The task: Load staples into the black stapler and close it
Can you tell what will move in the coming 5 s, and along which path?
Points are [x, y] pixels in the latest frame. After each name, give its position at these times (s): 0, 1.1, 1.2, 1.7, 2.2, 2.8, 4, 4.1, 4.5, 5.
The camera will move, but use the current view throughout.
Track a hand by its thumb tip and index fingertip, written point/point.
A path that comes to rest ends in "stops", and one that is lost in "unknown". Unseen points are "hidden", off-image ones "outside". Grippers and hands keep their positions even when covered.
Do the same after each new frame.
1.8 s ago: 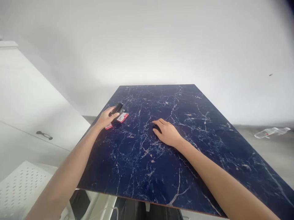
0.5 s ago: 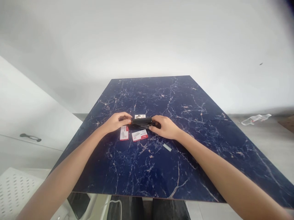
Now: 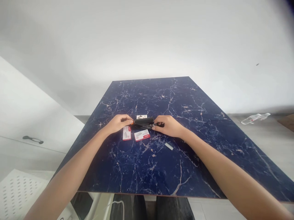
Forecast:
silver strip of staples: [169, 146] [168, 120] [165, 119] [159, 121] [157, 123] [158, 123] [157, 123] [158, 124] [159, 123] hidden
left hand: [133, 121]/[132, 122] [133, 121]/[132, 120] [133, 121]/[133, 120] [133, 121]/[132, 121] [132, 121]/[133, 121] [133, 120]/[133, 121] [133, 120]/[133, 122] [133, 120]/[133, 122] [135, 128]/[134, 124] [136, 128]/[134, 125]
right hand: [154, 127]/[155, 126] [167, 119]/[169, 120] [165, 119]/[167, 119] [161, 121]/[160, 119] [163, 124]/[162, 124] [164, 124]/[164, 124] [164, 124]/[163, 126] [164, 124]/[163, 126] [168, 125]/[169, 122] [158, 131]/[160, 131]

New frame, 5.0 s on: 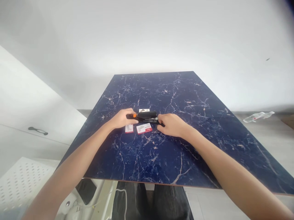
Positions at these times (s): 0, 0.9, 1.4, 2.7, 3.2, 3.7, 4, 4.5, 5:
black stapler with orange button: [146, 116] [149, 116] [158, 117] [154, 119] stops
red and white staple box: [129, 128] [129, 128] [129, 128] hidden [131, 124] [144, 123] [147, 127] stops
left hand: [138, 121]/[136, 119] [143, 122]/[140, 121] [150, 139]/[155, 124] [149, 135]/[151, 123] [135, 131]/[132, 121] [144, 132]/[146, 116] [147, 138]/[152, 119] [148, 135]/[151, 117] [149, 129]/[151, 116]
right hand: [160, 125]/[162, 125] [159, 123]/[162, 123] [164, 118]/[163, 117] [161, 121]/[158, 122] stops

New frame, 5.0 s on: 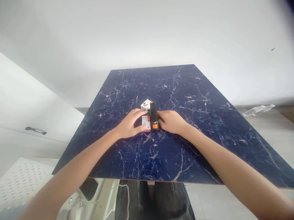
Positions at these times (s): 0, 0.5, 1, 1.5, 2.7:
small white box with black picture: [146, 105] [145, 108] [145, 110] [145, 112] [148, 111]
left hand: [148, 126]/[150, 113] [140, 111]/[146, 108] [140, 112]/[146, 108] [141, 116]/[146, 107] [148, 134]/[147, 104]
right hand: [160, 119]/[157, 120] [160, 118]/[157, 119] [160, 119]/[156, 119] [160, 118]/[157, 119] [156, 114]/[158, 112]

